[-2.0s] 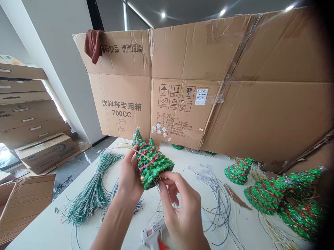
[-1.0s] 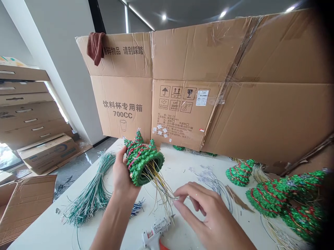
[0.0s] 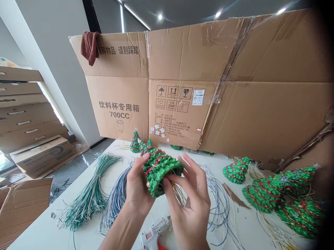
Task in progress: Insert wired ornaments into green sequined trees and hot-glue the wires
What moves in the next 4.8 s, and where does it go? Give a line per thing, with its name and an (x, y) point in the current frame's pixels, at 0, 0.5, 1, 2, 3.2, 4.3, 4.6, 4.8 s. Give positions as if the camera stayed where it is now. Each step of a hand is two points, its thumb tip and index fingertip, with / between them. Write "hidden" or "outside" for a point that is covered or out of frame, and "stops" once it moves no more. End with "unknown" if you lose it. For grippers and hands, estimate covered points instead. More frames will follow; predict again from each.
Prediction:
left hand: (150, 153)/(157, 152) (157, 158)/(159, 153) (159, 159)/(157, 157) (160, 159)/(158, 160) (165, 169)/(164, 160) (162, 161)/(161, 160) (161, 161)/(161, 161) (161, 160)/(161, 163)
right hand: (169, 179)/(165, 177) (172, 181)/(167, 181) (171, 180)/(166, 179) (172, 181)/(166, 184) (178, 184)/(167, 184) (175, 183)/(168, 184) stops

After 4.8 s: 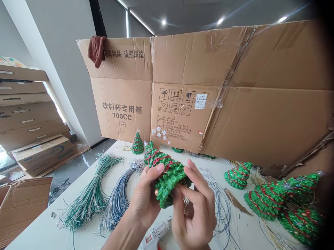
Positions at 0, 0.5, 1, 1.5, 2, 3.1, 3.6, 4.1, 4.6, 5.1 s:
left hand: (165, 163)/(164, 165) (164, 165)/(165, 165) (166, 166)/(164, 164) (169, 168)/(166, 166) (168, 164)/(168, 164) (168, 165)/(168, 167) (167, 165)/(165, 164) (168, 166)/(163, 162) (170, 170)/(165, 162) (168, 167)/(161, 164)

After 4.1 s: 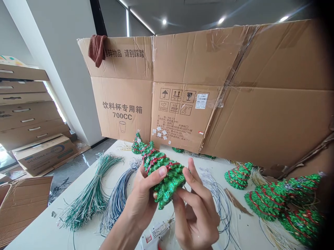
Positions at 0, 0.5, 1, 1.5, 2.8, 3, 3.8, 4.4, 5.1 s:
green sequined Christmas tree with wires: (163, 176) (166, 176) (164, 175) (162, 173) (167, 177) (169, 177) (170, 180) (176, 183) (176, 184)
left hand: (169, 166)/(164, 162) (171, 170)/(166, 162) (169, 167)/(162, 164) (167, 163)/(161, 161) (170, 165)/(164, 166) (171, 168)/(165, 167) (173, 171)/(167, 167) (175, 172)/(174, 172) (172, 173)/(175, 171)
right hand: (181, 188)/(172, 190) (183, 188)/(177, 191) (180, 188)/(172, 190) (176, 186)/(170, 188) (180, 184)/(177, 185) (182, 185)/(178, 189) (183, 186)/(179, 190) (186, 187)/(183, 198) (186, 188)/(181, 198)

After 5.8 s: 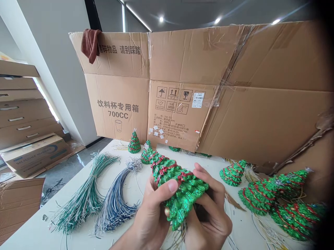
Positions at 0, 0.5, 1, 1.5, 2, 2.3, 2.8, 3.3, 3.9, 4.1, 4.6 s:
green sequined Christmas tree with wires: (176, 187) (174, 187) (176, 188) (176, 192) (175, 186) (176, 188) (173, 183) (177, 181) (186, 184) (179, 193) (177, 192)
left hand: (180, 179)/(178, 175) (175, 177)/(172, 179) (177, 177)/(174, 170) (181, 183)/(179, 173) (180, 180)/(173, 171) (183, 188)/(173, 162) (177, 176)/(171, 165) (174, 166)/(169, 155) (198, 205)/(192, 175) (195, 209)/(184, 184) (189, 204)/(184, 187)
right hand: (184, 190)/(179, 197) (182, 191)/(177, 199) (181, 193)/(177, 207) (181, 197)/(174, 204) (183, 189)/(179, 199) (181, 191)/(177, 201) (182, 190)/(177, 197) (187, 185)/(183, 193) (195, 186)/(190, 192) (187, 190)/(182, 199) (185, 193)/(181, 203)

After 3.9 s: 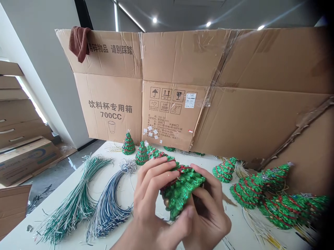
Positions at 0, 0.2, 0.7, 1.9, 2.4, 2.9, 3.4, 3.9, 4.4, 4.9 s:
green sequined Christmas tree with wires: (176, 183) (169, 193) (166, 192) (166, 191) (165, 191) (170, 192) (168, 194) stops
left hand: (187, 203)/(180, 175) (183, 208)/(172, 184) (178, 204)/(172, 187) (176, 201)/(172, 186) (174, 199)/(170, 187) (184, 203)/(176, 182) (177, 200)/(173, 187) (174, 204)/(169, 187) (171, 204)/(169, 191) (174, 205)/(171, 189)
right hand: (185, 185)/(180, 191) (176, 189)/(172, 198) (175, 193)/(171, 203) (171, 190)/(171, 202) (169, 190)/(170, 203) (176, 189)/(174, 198) (178, 192)/(172, 202) (174, 191)/(169, 201) (172, 193)/(165, 204) (176, 194)/(170, 206)

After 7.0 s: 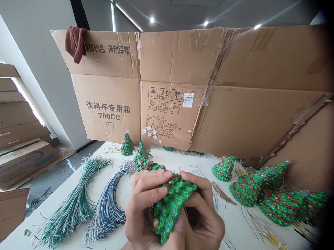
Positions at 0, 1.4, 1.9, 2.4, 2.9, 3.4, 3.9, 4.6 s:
green sequined Christmas tree with wires: (167, 197) (169, 185) (168, 187) (168, 187) (167, 188) (165, 188) (161, 195) (155, 194)
left hand: (171, 208)/(166, 192) (164, 167)/(161, 171) (161, 167)/(159, 173) unknown
right hand: (170, 192)/(167, 205) (175, 177)/(170, 184) (175, 180)/(169, 187) (170, 183)/(164, 188) (169, 184)/(162, 188) (169, 185)/(164, 186) (169, 195)/(163, 203) (160, 195)/(157, 208)

